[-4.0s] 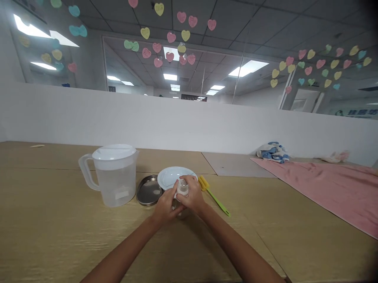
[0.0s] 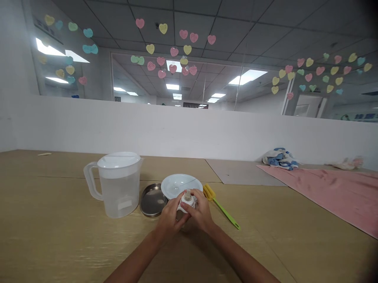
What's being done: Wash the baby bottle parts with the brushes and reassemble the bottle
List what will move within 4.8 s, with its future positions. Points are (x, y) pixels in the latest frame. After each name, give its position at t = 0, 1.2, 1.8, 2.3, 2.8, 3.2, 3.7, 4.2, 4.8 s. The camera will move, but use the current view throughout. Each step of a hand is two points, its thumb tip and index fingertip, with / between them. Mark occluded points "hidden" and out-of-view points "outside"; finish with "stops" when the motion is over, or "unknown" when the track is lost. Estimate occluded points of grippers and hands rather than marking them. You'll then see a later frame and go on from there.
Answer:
white screw ring: (188, 201) (187, 202) (187, 202) (187, 196) (193, 186) (202, 177) (206, 174) (197, 173) (197, 180)
silicone bottle nipple: (188, 194) (187, 195) (187, 196) (188, 189) (196, 181) (208, 173) (212, 171) (203, 170) (203, 176)
thin straw with white weight: hidden hidden hidden (186, 215) (187, 200) (193, 189) (193, 184) (187, 182) (187, 186)
left hand: (188, 212)/(185, 192) (188, 216)/(185, 195) (188, 214)/(183, 192) (186, 213)/(181, 192) (187, 213)/(183, 193) (187, 213)/(184, 194) (189, 214)/(185, 195) (188, 184)/(188, 181) (181, 187)/(182, 182)
right hand: (182, 202)/(183, 194) (181, 207)/(183, 195) (185, 209)/(184, 183) (198, 186)/(194, 182) (194, 186)/(193, 179) (207, 177)/(206, 174) (209, 173)/(210, 170) (199, 174)/(201, 171) (197, 181)/(200, 175)

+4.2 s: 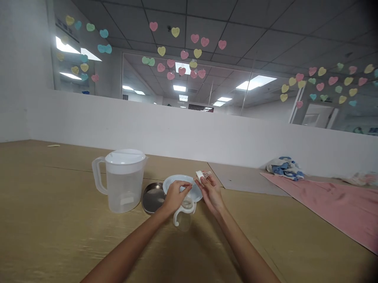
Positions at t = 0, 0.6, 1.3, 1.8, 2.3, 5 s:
white screw ring: (200, 176) (200, 183) (187, 183) (188, 187) (174, 186) hidden
silicone bottle nipple: (207, 174) (206, 180) (192, 184) (192, 186) (204, 184) hidden
translucent lidded pitcher: (125, 181) (125, 181) (125, 181) (125, 181) (125, 181) (153, 177)
left hand: (190, 187)/(191, 184) (183, 189)/(185, 184) (191, 188)/(191, 177) (191, 193)/(190, 181) (178, 189)/(175, 181) (154, 153)/(151, 159)
right hand: (202, 177)/(205, 174) (200, 184)/(203, 178) (191, 184)/(188, 181) (191, 184)/(188, 183) (202, 182)/(201, 184) (205, 193)/(204, 203)

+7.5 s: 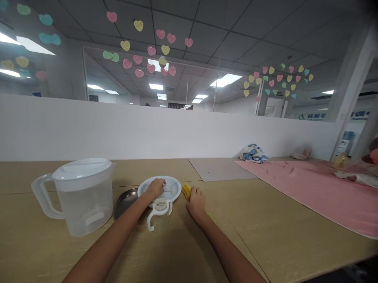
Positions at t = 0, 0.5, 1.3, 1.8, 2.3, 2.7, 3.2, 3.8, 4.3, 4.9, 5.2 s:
clear dome bottle cap: hidden hidden hidden hidden hidden hidden hidden hidden (153, 188) (145, 192) (127, 189)
silicone bottle nipple: hidden (159, 180) (137, 185) (139, 190) (137, 190) (124, 185) (130, 197) hidden hidden hidden hidden
yellow sponge brush with green handle: (192, 199) (193, 190) (178, 189) (173, 197) (170, 196) (177, 193) (179, 190) (180, 185) (179, 190) (171, 192) (174, 188)
left hand: (161, 188)/(165, 185) (157, 185)/(164, 176) (144, 188)/(145, 186) (146, 191)/(147, 189) (145, 191)/(143, 192) (132, 187)/(129, 191) (132, 201)/(132, 201) (136, 192)/(143, 189) (152, 191)/(154, 181) (148, 197)/(152, 186) (129, 188)/(129, 182)
right hand: (193, 201)/(192, 193) (195, 192)/(193, 184) (181, 195)/(174, 188) (178, 200)/(169, 197) (179, 199)/(169, 197) (183, 197)/(174, 193) (184, 196)/(177, 191) (186, 194)/(178, 185) (184, 196)/(178, 187) (180, 198)/(169, 194) (183, 195)/(172, 190)

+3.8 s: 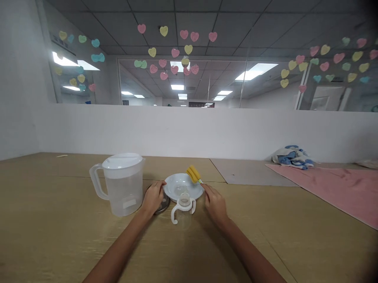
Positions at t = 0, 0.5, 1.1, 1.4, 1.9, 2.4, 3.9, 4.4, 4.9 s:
clear dome bottle cap: hidden (177, 184) (171, 188) (155, 183) (151, 193) stops
yellow sponge brush with green handle: (203, 185) (202, 190) (194, 190) (197, 187) (198, 188) (204, 185) (200, 190) stops
left hand: (162, 187)/(167, 184) (176, 188)/(177, 179) (173, 193)/(176, 183) (156, 182)/(156, 177) (151, 199)/(158, 185) (186, 188)/(187, 186) (158, 193)/(160, 181) (161, 198)/(162, 184) (159, 201)/(162, 186)
right hand: (209, 194)/(200, 185) (208, 196)/(200, 187) (203, 198)/(193, 192) (207, 195)/(195, 189) (209, 195)/(197, 188) (208, 189)/(204, 182) (205, 195)/(201, 191) stops

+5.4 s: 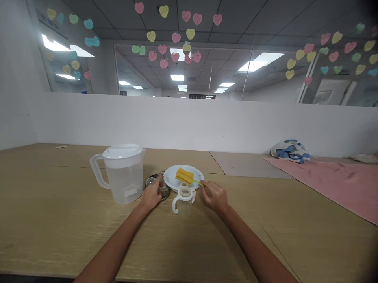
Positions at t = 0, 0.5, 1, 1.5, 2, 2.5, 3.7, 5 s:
white screw ring: hidden hidden hidden (172, 179) (174, 179) (170, 178) (157, 186) (154, 184)
left hand: (159, 194)/(164, 177) (161, 184)/(164, 176) unknown

